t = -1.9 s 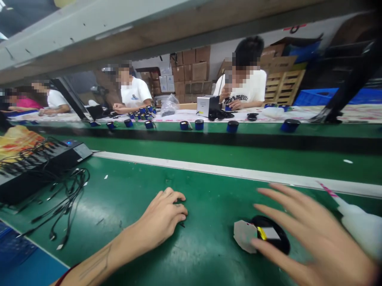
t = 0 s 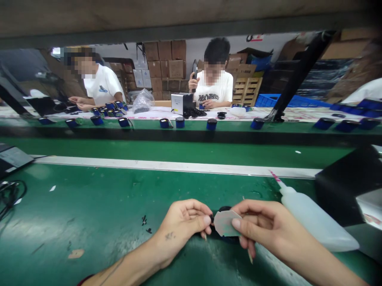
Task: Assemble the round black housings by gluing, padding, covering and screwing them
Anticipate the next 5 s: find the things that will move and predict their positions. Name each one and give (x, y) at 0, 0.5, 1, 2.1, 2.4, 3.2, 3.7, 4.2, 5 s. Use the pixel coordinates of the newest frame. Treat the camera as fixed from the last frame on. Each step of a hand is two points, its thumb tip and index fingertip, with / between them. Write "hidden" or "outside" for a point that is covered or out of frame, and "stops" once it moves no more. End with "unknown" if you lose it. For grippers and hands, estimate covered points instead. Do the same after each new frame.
flat grey disc pad: (227, 223) (230, 223) (228, 225) (227, 224) (227, 223) (233, 220) (241, 208) (243, 211) (243, 213)
left hand: (219, 215)/(213, 214) (219, 218)/(214, 217) (216, 213)/(211, 226) (210, 210)/(209, 230) (209, 205)/(209, 227) (215, 200)/(213, 220) (221, 194)/(222, 196) (228, 214)/(238, 208) (234, 218)/(230, 206)
right hand: (228, 217)/(225, 222) (228, 217)/(226, 223) (227, 218)/(226, 224) (225, 214)/(226, 220) (224, 214)/(225, 218) (231, 229)/(219, 216) (235, 212)/(229, 203) (240, 219)/(237, 214) (241, 223)/(233, 205)

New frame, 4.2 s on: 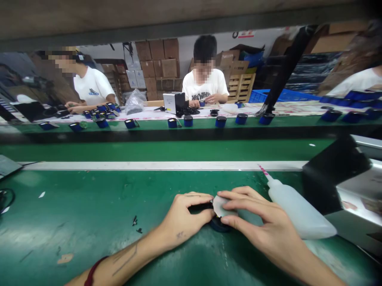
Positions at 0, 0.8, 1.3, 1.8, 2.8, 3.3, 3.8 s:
round black housing: (220, 220) (220, 220) (223, 218) (224, 218) (224, 223) (227, 226) (224, 223)
flat grey disc pad: (223, 207) (227, 209) (227, 213) (221, 213) (216, 214) (221, 214) (222, 215)
left hand: (214, 210)/(223, 204) (220, 213)/(216, 202) (214, 212)/(220, 196) (211, 212)/(219, 197) (220, 211)/(222, 198) (219, 208)/(224, 199) (219, 208)/(224, 200)
right hand: (224, 214)/(222, 209) (226, 218)/(220, 201) (231, 222)/(216, 217) (226, 224)/(210, 222) (231, 220)/(214, 220) (234, 217)/(216, 218) (230, 217)/(219, 225)

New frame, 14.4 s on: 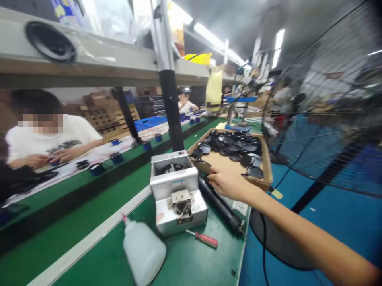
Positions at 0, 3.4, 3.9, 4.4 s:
black electric screwdriver: (221, 206) hidden hidden (167, 169)

